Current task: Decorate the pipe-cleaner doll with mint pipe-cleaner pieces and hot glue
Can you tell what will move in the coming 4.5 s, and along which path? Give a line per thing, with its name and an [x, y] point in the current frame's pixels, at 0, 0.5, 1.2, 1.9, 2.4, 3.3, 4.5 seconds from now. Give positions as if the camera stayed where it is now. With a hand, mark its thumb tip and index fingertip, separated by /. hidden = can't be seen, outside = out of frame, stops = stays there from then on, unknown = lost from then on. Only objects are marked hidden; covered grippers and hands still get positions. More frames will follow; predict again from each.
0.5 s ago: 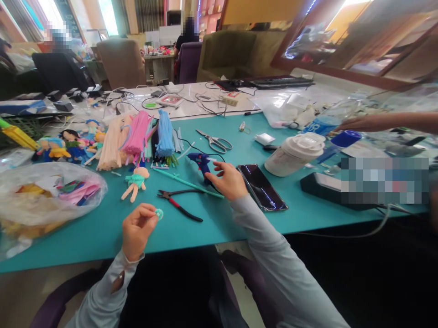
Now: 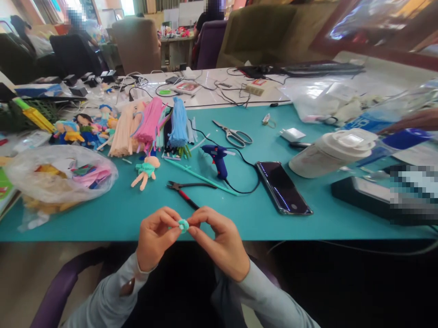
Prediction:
small mint pipe-cleaner ring: [183, 225] [187, 224] [184, 226] [184, 227] [183, 227] [187, 234] [186, 236]
short mint pipe-cleaner stem with coiled end: [183, 228] [185, 232] [182, 238] [182, 237] [182, 238] [183, 242] [183, 244]
left hand: [181, 227]/[177, 231] [184, 229]/[180, 232] [183, 232]/[176, 237] [182, 229]/[173, 235] [182, 230]/[174, 236] [184, 235]/[176, 238] [187, 236]/[178, 240]
right hand: [188, 224]/[187, 227] [191, 223]/[191, 230] [191, 226]/[188, 234] [190, 227]/[186, 235] [190, 228]/[185, 237] [187, 234]/[181, 230] [186, 236]/[181, 234]

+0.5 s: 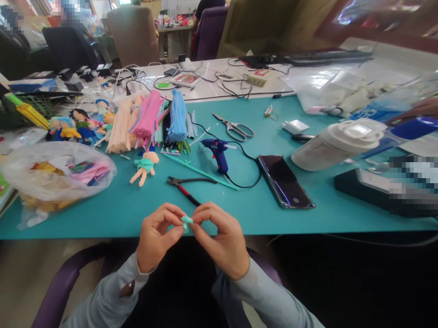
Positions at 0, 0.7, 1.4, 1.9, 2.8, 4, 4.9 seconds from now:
small mint pipe-cleaner ring: [187, 220] [184, 222] [184, 223] [183, 223] [187, 230] [186, 232] [181, 214]
short mint pipe-cleaner stem with coiled end: [185, 228] [182, 234] [182, 233] [182, 234] [183, 238] [184, 240] [179, 224]
left hand: [184, 225]/[180, 228] [183, 228]/[176, 233] [182, 225]/[173, 231] [182, 226]/[174, 232] [185, 231]/[177, 234] [187, 232]/[179, 236] [181, 214]/[176, 220]
right hand: [192, 218]/[191, 226] [191, 222]/[188, 230] [191, 223]/[186, 231] [191, 224]/[185, 233] [187, 230]/[181, 226] [186, 232]/[181, 230] [192, 215]/[189, 215]

